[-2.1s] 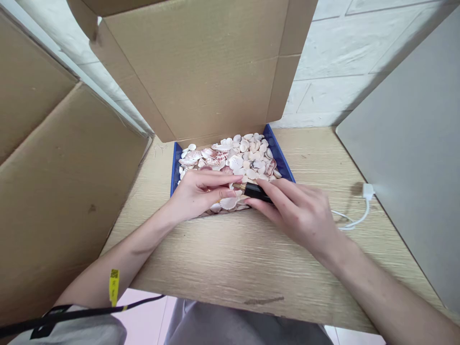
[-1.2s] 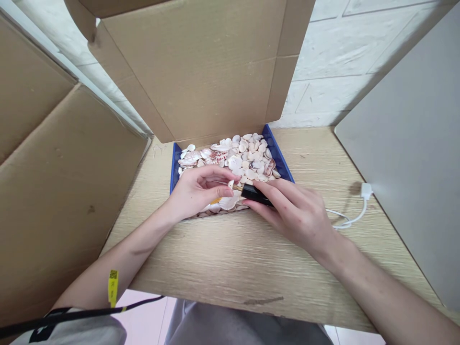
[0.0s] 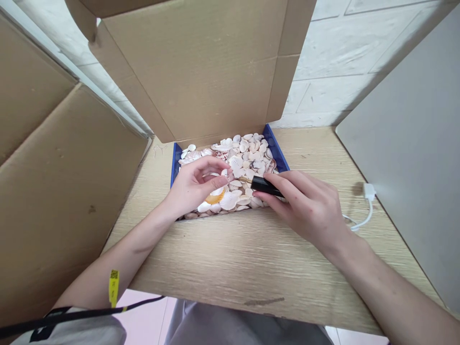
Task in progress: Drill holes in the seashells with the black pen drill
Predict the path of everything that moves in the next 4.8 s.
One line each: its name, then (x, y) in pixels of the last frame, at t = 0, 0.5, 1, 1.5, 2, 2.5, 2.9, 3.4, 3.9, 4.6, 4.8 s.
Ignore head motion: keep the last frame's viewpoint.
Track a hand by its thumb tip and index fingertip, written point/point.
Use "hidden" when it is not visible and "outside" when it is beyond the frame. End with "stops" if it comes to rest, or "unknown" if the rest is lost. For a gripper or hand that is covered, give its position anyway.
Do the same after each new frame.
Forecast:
small white seashell: (225, 174) (227, 174) (228, 176) (229, 177) (231, 182) (233, 188) (231, 187) (232, 188) (232, 187) (232, 188) (233, 192)
left hand: (232, 179)/(229, 169) (231, 180)/(235, 169) (231, 180)/(237, 171) (233, 181)/(239, 171) (234, 186)/(240, 175) (236, 192)/(243, 183) (235, 190)/(240, 181) (237, 193)/(241, 181) (236, 191)/(240, 181) (236, 195)/(242, 183) (237, 200)/(244, 188)
right hand: (261, 193)/(266, 178) (263, 194)/(267, 177) (262, 194)/(265, 178) (263, 192)/(267, 176) (266, 189)/(268, 173) (265, 191)/(267, 171) (261, 195)/(266, 176) (268, 190)/(268, 175) (263, 193)/(265, 174) (265, 192)/(265, 177) (270, 189)/(266, 177)

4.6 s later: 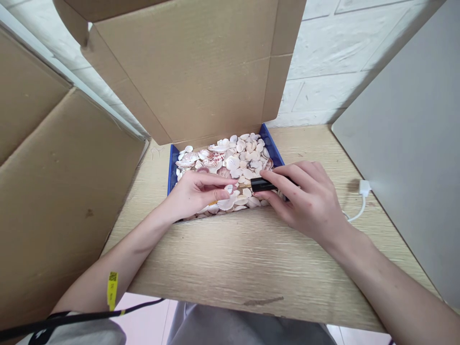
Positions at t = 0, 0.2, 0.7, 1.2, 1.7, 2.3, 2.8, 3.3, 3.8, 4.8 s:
black pen drill with white cord: (266, 184) (266, 184) (267, 185) (265, 185) (265, 187) (258, 192) (258, 191) (257, 190) (261, 186) (263, 184)
small white seashell: (229, 189) (230, 193) (229, 193) (228, 189) (229, 188) (232, 188) (232, 187) (232, 188) (225, 180) (228, 183)
left hand: (233, 195)/(238, 183) (234, 200)/(241, 188) (233, 198)/(238, 185) (234, 194)/(238, 182) (233, 194)/(241, 179) (234, 195)/(243, 179) (234, 196)/(240, 177) (233, 198)/(241, 181) (230, 186)/(232, 176) (229, 186)/(233, 176)
right hand: (261, 192)/(261, 177) (267, 189)/(262, 177) (260, 194)/(262, 176) (262, 195)/(263, 177) (258, 197)/(263, 175) (254, 200)/(255, 178) (254, 198)/(255, 179) (254, 199)/(255, 179) (257, 195)/(258, 177) (261, 194)/(260, 174)

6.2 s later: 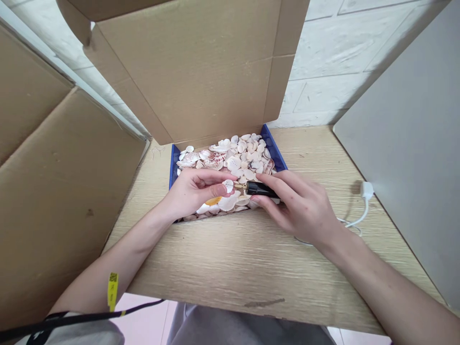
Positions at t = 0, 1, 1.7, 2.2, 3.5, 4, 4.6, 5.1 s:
black pen drill with white cord: (262, 190) (262, 187) (260, 192) (272, 184) (303, 157) (295, 138) (284, 148) (281, 156)
small white seashell: (228, 186) (230, 182) (228, 181) (219, 170) hidden hidden hidden hidden
left hand: (232, 189)/(237, 179) (233, 185)/(237, 176) (232, 185)/(235, 175) (223, 170)/(225, 163) (207, 169)/(222, 173) (222, 160)/(236, 165) (225, 174)/(232, 176) (231, 180)/(237, 174)
right hand: (257, 198)/(259, 177) (262, 198)/(261, 182) (254, 202)/(256, 183) (267, 191)/(270, 173) (292, 163)/(299, 149) (286, 138)/(283, 131) (276, 149)/(271, 146) (272, 157)/(268, 152)

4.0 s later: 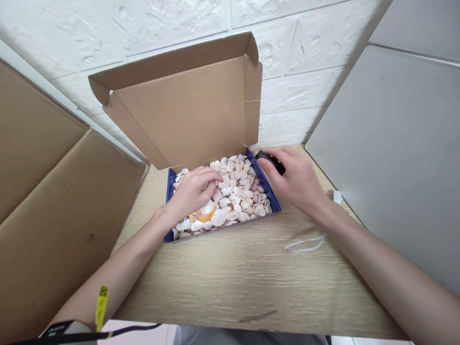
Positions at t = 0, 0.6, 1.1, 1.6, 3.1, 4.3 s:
black pen drill with white cord: (269, 160) (261, 168) (259, 175) (261, 177) (257, 180) (252, 182)
larger pale ribbed seashell: hidden hidden hidden hidden (215, 203) (215, 191)
left hand: (213, 180)/(225, 184) (216, 192)/(223, 193) (221, 197)/(227, 191) (207, 190)/(218, 183) (224, 205)/(217, 205) (217, 197)/(221, 186)
right hand: (262, 161)/(260, 154) (254, 170)/(252, 167) (252, 176)/(250, 171) (253, 178)/(250, 171) (252, 183)/(248, 174) (249, 189)/(248, 175)

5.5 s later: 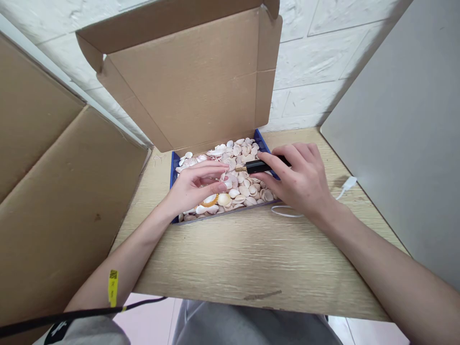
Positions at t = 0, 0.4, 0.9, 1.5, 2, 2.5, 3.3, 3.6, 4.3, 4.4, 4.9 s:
black pen drill with white cord: (259, 166) (261, 169) (259, 166) (259, 169) (257, 171) (259, 167) (249, 179) (248, 179) (246, 182) (246, 182) (244, 186)
left hand: (229, 187)/(231, 172) (227, 186)/(232, 167) (229, 192)/(232, 173) (226, 188)/(230, 168) (227, 188)/(231, 171) (227, 187)/(230, 168) (229, 197)/(230, 174) (229, 196)/(231, 171) (226, 184)/(229, 164) (228, 185)/(231, 167) (221, 182)/(229, 173)
right hand: (257, 176)/(258, 158) (253, 175)/(260, 163) (261, 173)/(256, 158) (253, 176)/(266, 169) (265, 175)/(259, 171) (258, 175)/(261, 160) (242, 188)/(257, 180) (241, 188)/(256, 181) (241, 191)/(245, 174) (241, 191)/(245, 174) (240, 196)/(243, 178)

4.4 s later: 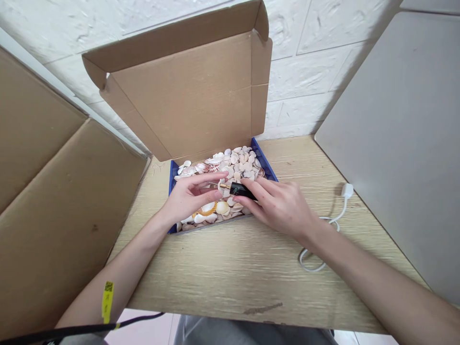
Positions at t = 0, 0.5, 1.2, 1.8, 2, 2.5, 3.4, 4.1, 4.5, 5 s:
black pen drill with white cord: (244, 191) (241, 195) (241, 194) (253, 180) stops
larger pale ribbed seashell: (221, 186) (220, 190) (219, 184) (213, 178) (215, 180) (217, 185) (219, 187) (221, 189) stops
left hand: (226, 194)/(228, 175) (219, 191)/(227, 181) (221, 195)/(224, 173) (211, 180)/(217, 165) (212, 182)/(220, 167) (212, 185)/(223, 172) (220, 189)/(227, 175) (223, 191)/(227, 177) stops
right hand: (239, 200)/(243, 183) (237, 205)/(241, 186) (236, 206)/(239, 186) (249, 190)/(253, 176) (252, 188)/(254, 174) (252, 187)/(252, 171) (250, 182)/(255, 169) (258, 180)/(255, 169) (252, 182)/(257, 171) (253, 184)/(254, 168)

